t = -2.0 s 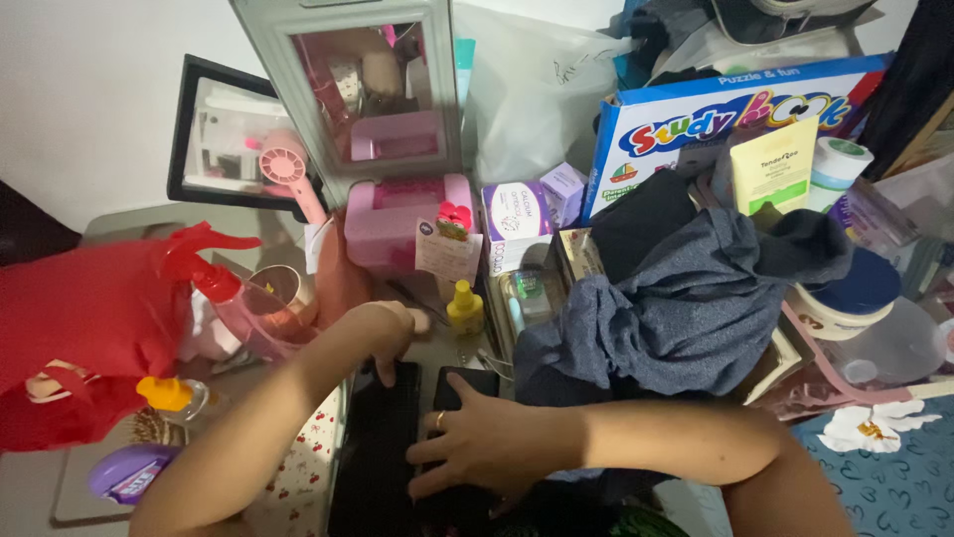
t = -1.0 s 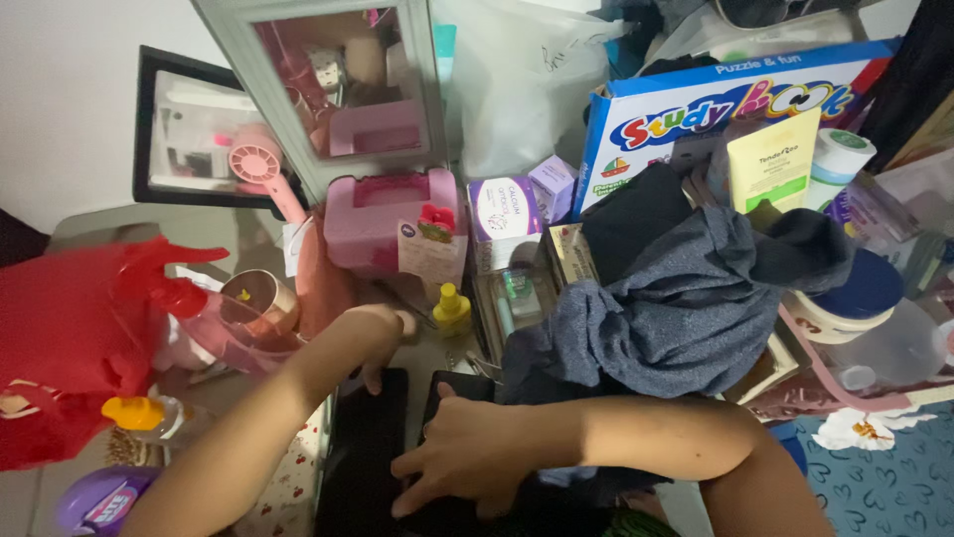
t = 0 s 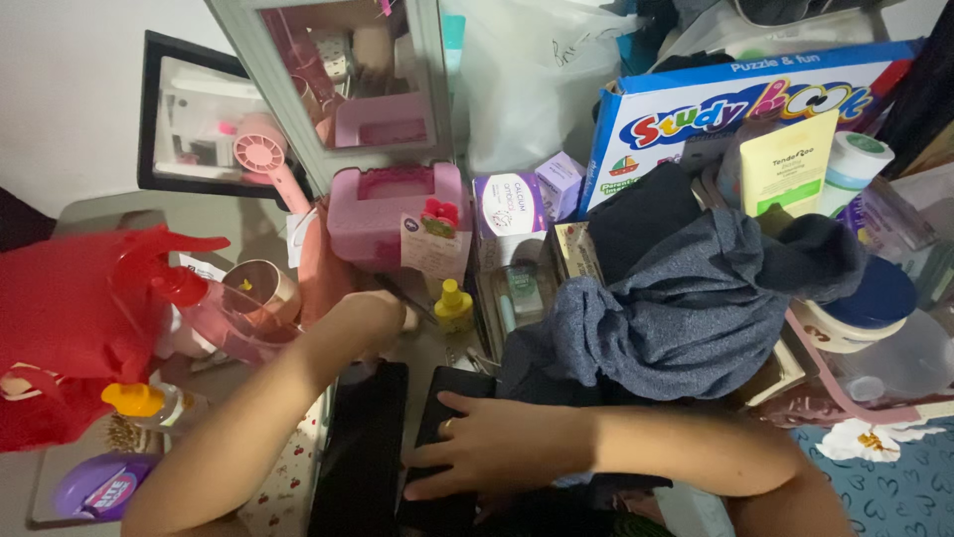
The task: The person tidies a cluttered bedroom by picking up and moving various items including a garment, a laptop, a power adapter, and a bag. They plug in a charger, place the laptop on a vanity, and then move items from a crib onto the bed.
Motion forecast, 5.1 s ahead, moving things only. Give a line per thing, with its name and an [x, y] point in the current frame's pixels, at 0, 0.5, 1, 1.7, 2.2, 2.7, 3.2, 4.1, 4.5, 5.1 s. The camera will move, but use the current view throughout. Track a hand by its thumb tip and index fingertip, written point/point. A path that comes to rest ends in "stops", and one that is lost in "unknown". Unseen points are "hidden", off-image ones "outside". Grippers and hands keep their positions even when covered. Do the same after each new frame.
dark blue-gray garment: [683, 309] [683, 309] [642, 338] [621, 322] [664, 263] [709, 250] [691, 263] [699, 250] stops
left hand: [365, 366]/[395, 337] [413, 326]/[413, 305] [498, 287]/[499, 284] [691, 253]/[721, 215] [840, 61]/[816, 76] [841, 54]/[844, 28] [814, 65]/[811, 53] [806, 69]/[795, 59] [829, 80]/[826, 60] [831, 73]/[821, 58]
right hand: [482, 525]/[402, 499] [524, 462]/[465, 449] [672, 434]/[624, 399] [777, 277]/[750, 239] outside outside [893, 62]/[890, 45] [885, 63]/[879, 48] [879, 60]/[879, 40] [879, 56]/[865, 47]

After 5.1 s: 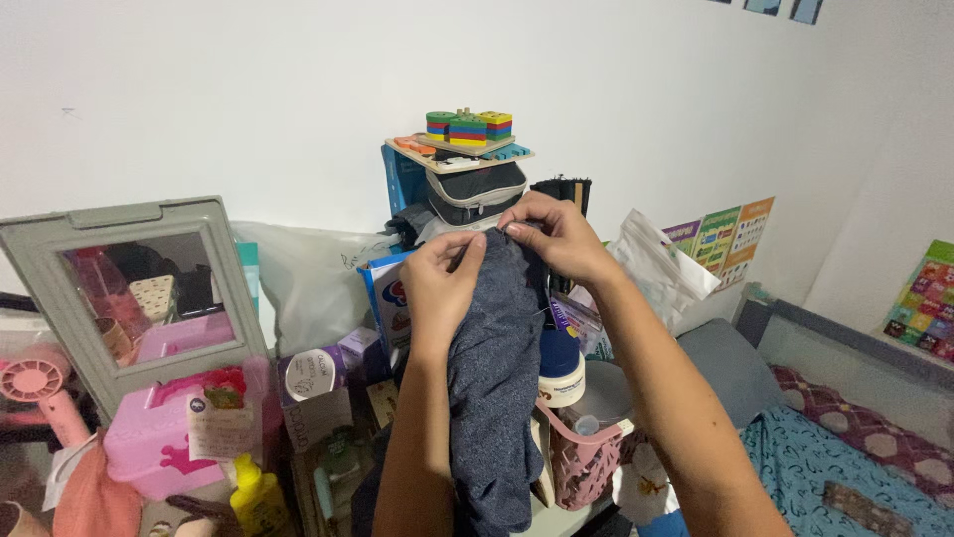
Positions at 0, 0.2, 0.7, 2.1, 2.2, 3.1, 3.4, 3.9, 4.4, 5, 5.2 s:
left hand: [479, 239]/[477, 235] [476, 237]/[471, 234] [474, 244]/[471, 230] [470, 241]/[447, 218] [470, 242]/[446, 218] [471, 245]/[443, 221] [485, 249]/[456, 224] [479, 244]/[457, 220] [488, 256]/[475, 234] stops

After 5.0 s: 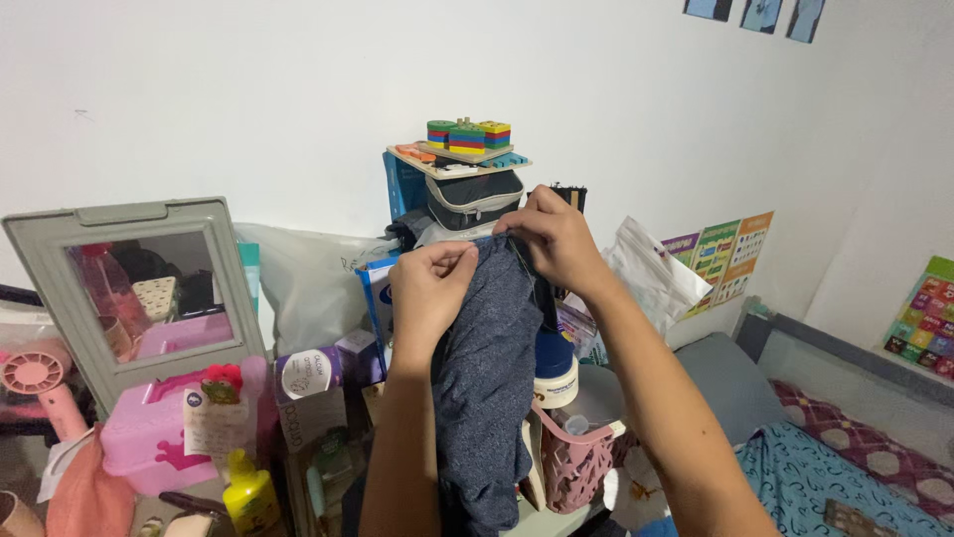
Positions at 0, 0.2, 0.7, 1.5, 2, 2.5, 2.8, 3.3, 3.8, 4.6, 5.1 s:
left hand: [472, 251]/[472, 244] [479, 250]/[477, 243] [476, 247]/[475, 243] [499, 293]/[499, 297] [488, 233]/[475, 234] [461, 236]/[454, 226] [475, 241]/[467, 231] [462, 240]/[463, 237] [460, 237]/[450, 229] [462, 242]/[460, 237] [461, 240]/[455, 228]
right hand: [518, 234]/[502, 228] [515, 240]/[494, 233] [512, 234]/[501, 230] [530, 214]/[523, 212] [535, 209]/[523, 199] [516, 231]/[488, 217] [502, 237]/[475, 219] [485, 239]/[477, 228] [494, 236]/[480, 219] [487, 244]/[479, 235] [509, 240]/[479, 225]

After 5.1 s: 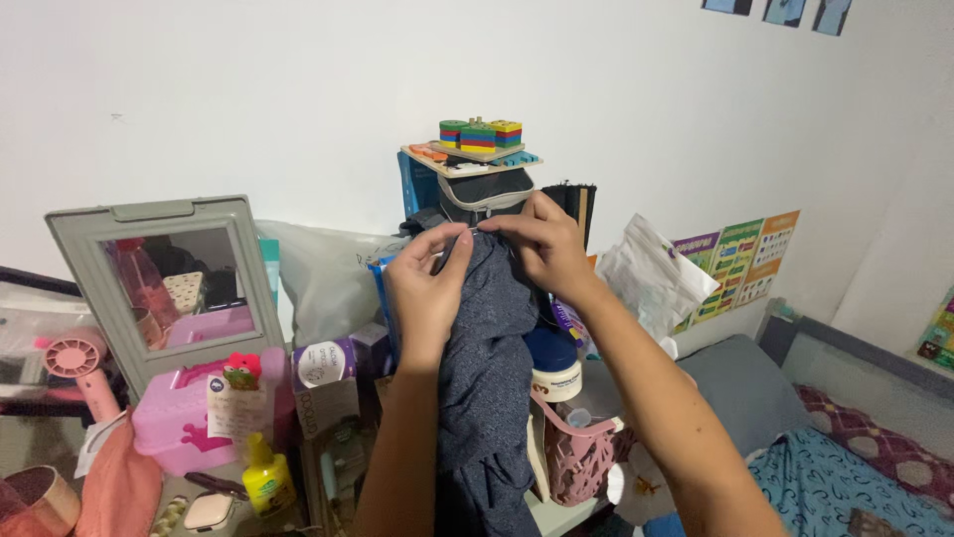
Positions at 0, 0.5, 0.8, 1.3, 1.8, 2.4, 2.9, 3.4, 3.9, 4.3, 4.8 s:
left hand: [468, 236]/[463, 225] [472, 239]/[450, 213] [469, 240]/[445, 220] [462, 243]/[432, 220] [478, 244]/[452, 216] [471, 240]/[438, 220] [461, 243]/[435, 221] [454, 245]/[441, 229] [465, 243]/[449, 233] [480, 247]/[463, 234] [488, 259]/[466, 236]
right hand: [516, 236]/[486, 221] [505, 233]/[490, 221] [496, 237]/[486, 227] [514, 233]/[489, 220] [508, 246]/[474, 219] [502, 242]/[487, 228] [499, 251]/[500, 228] [505, 248]/[509, 223] [499, 247]/[501, 232] [501, 239]/[503, 230] [496, 257]/[493, 247]

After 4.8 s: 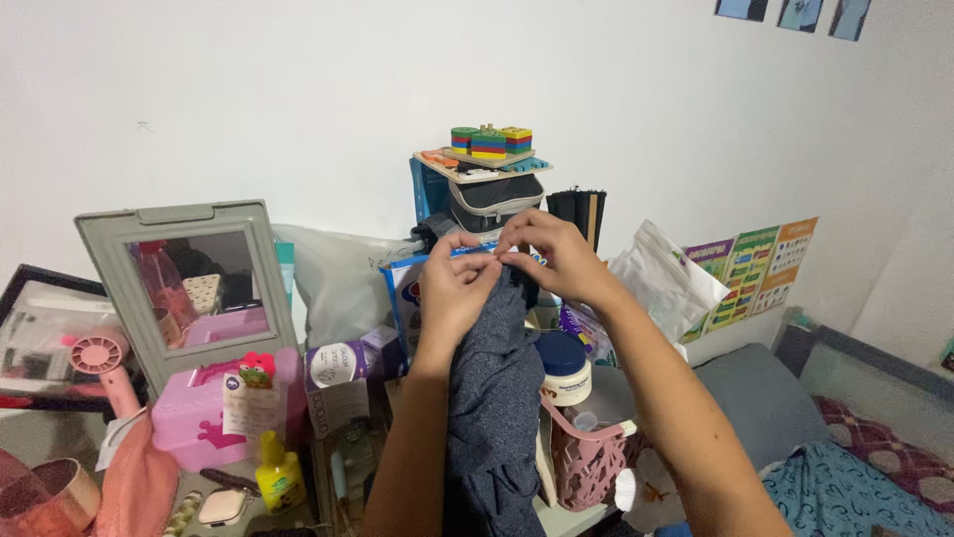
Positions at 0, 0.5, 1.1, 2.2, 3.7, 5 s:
left hand: [496, 265]/[475, 242] [493, 269]/[469, 240] [508, 300]/[488, 278] [500, 280]/[483, 267] [477, 298]/[468, 279] [496, 272]/[492, 264]
right hand: [504, 262]/[501, 252] [505, 265]/[506, 256] [644, 172]/[622, 175] [514, 240]/[516, 242] [711, 172]/[713, 174] [546, 254]/[546, 248]

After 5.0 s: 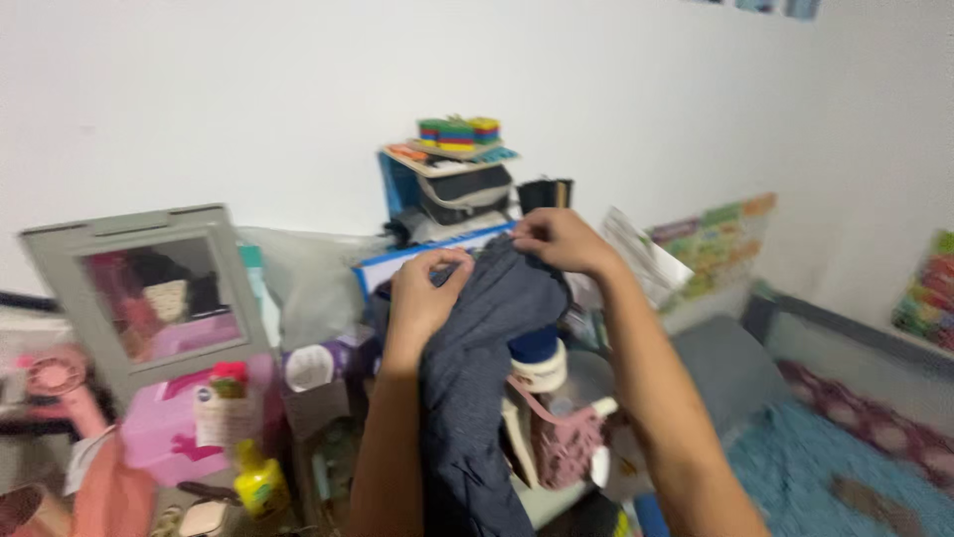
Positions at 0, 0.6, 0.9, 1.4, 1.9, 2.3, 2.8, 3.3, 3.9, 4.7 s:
dark blue-gray garment: [474, 373] [469, 437] [456, 369] [456, 369] hidden hidden hidden hidden hidden hidden
left hand: [469, 266]/[465, 258] [519, 312]/[503, 287] [675, 394]/[669, 377] outside outside outside outside outside outside outside
right hand: [517, 245]/[517, 239] [558, 336]/[527, 294] [658, 402]/[647, 353] outside unknown

